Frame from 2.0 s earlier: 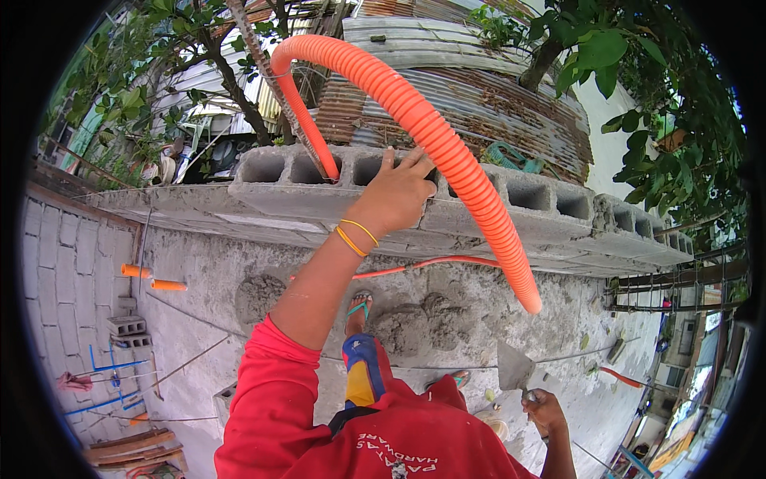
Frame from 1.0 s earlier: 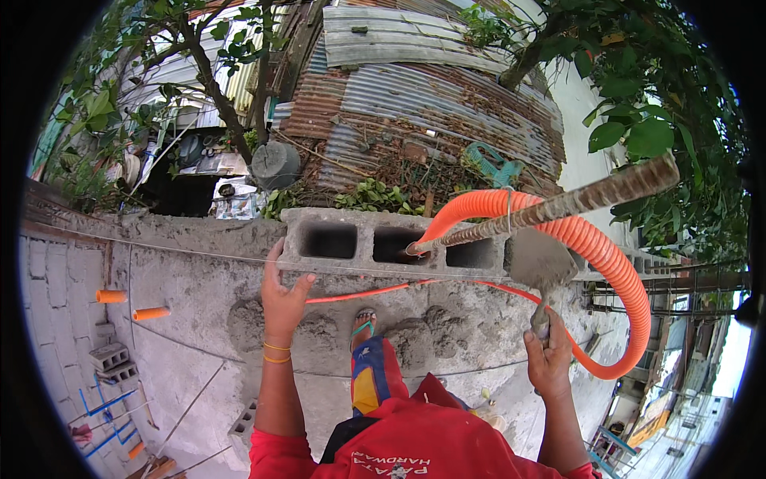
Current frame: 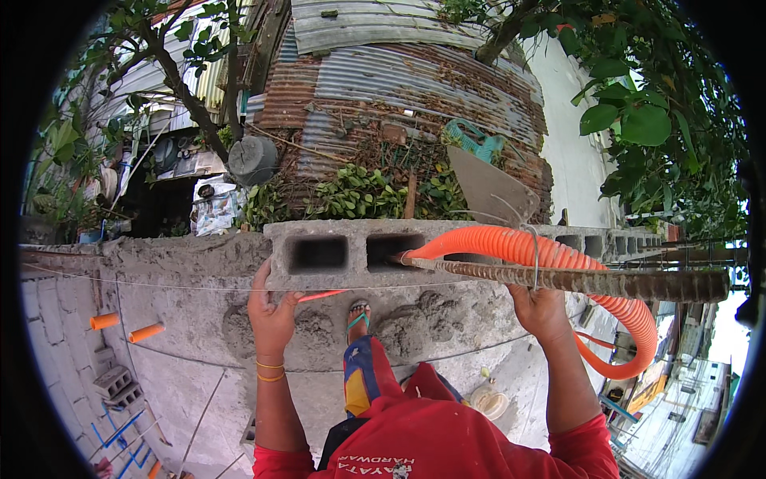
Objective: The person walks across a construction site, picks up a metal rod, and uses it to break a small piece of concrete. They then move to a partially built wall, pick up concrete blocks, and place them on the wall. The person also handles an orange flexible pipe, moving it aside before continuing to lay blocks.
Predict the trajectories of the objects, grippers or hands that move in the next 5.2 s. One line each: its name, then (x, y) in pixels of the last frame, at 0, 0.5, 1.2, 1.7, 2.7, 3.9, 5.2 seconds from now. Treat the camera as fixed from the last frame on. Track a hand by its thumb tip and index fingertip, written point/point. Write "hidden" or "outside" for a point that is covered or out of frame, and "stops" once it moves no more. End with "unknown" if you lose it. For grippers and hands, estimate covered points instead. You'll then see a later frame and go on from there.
metal masonry trowel: (498, 201) (506, 192) (461, 280) (351, 290) (444, 340) (422, 350) (416, 345)
gray hollow concrete block: (387, 254) (388, 250) (389, 245) (394, 239) (389, 243) (360, 223) (364, 238)
left hand: (296, 292)/(271, 261) (298, 291)/(269, 260) (291, 289)/(273, 256) (290, 288)/(275, 255) (281, 289)/(271, 264) (311, 407)/(301, 395) (295, 242)/(295, 210)
right hand: (512, 283)/(514, 262) (515, 288)/(521, 280) (466, 307)/(481, 294) (353, 324)/(369, 310) (473, 381)/(472, 376) (446, 385)/(441, 379) (474, 248)/(483, 240)

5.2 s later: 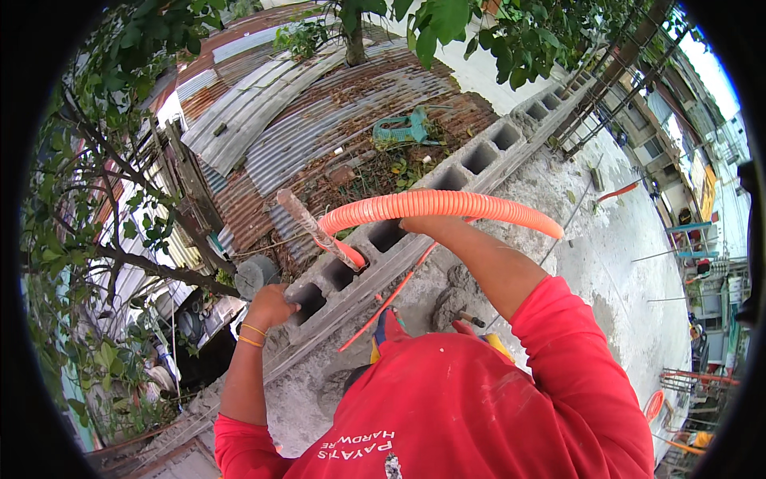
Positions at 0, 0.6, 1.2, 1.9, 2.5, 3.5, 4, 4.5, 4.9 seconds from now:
gray hollow concrete block: (341, 273) (343, 273) (343, 274) (360, 274) (373, 265) (349, 274) (349, 265) stops
left hand: (297, 308)/(285, 290) (293, 307)/(286, 289) (294, 309)/(285, 295) (298, 308)/(291, 298) (299, 304)/(294, 290) (306, 298)/(299, 277) (389, 303)/(390, 291) (443, 325)/(442, 318) (477, 431)/(465, 431)
right hand: (404, 223)/(408, 213) (413, 218)/(417, 218) (412, 221)/(416, 215) (415, 215)/(422, 215) (423, 214)/(435, 203) (481, 314)/(487, 315) (499, 339)/(505, 343) (525, 347)/(530, 350) (553, 350)/(555, 349)

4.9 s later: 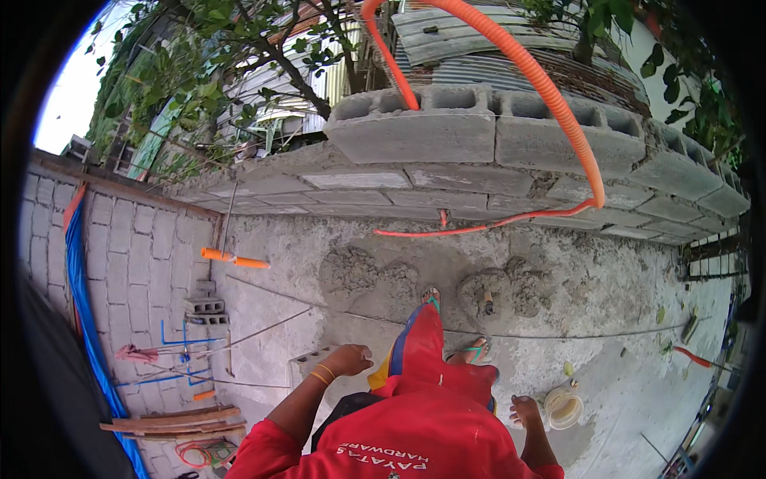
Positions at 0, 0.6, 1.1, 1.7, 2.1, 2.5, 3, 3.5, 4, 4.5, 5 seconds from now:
gray hollow concrete block: (310, 369) (310, 369) (310, 369) (305, 378) (323, 376) (339, 355) (324, 351) (327, 370) (371, 378) (282, 301) (178, 159)
left hand: (371, 365)/(367, 356) (343, 340)/(377, 343) (294, 387)/(300, 386) (308, 454)/(313, 455) (292, 431)/(293, 429) (328, 464)/(331, 464) (347, 476)/(351, 476) (299, 376)/(294, 373) (347, 365)/(355, 364) (252, 294)/(254, 292) (163, 169)/(163, 167)
right hand: (512, 398)/(514, 402) (348, 382)/(354, 340) (425, 371)/(434, 371) (286, 354)/(295, 353) (309, 416)/(311, 415) (330, 387)/(328, 388) (323, 372)/(323, 365) (296, 392)/(299, 389) (292, 411)/(298, 410) (235, 333)/(233, 326) (179, 164)/(170, 156)

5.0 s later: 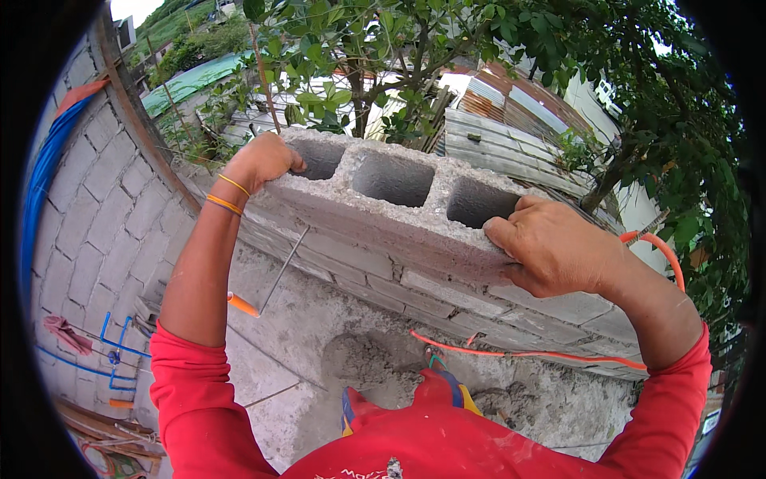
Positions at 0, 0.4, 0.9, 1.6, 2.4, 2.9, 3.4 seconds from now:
gray hollow concrete block: (389, 201) (465, 142) (469, 190) (460, 197) (450, 195) (450, 199) (456, 204)
left hand: (296, 172)/(290, 167) (369, 144)/(355, 141) (378, 198)/(367, 197) (374, 209)/(365, 202) (377, 207)/(364, 208) (366, 178)/(347, 173) (362, 214)/(381, 221)
right hand: (516, 267)/(513, 245) (517, 205)/(513, 195) (501, 248)/(496, 240) (491, 263)/(493, 250) (486, 246)/(485, 227) (490, 234)/(493, 228) (489, 237)/(494, 231)

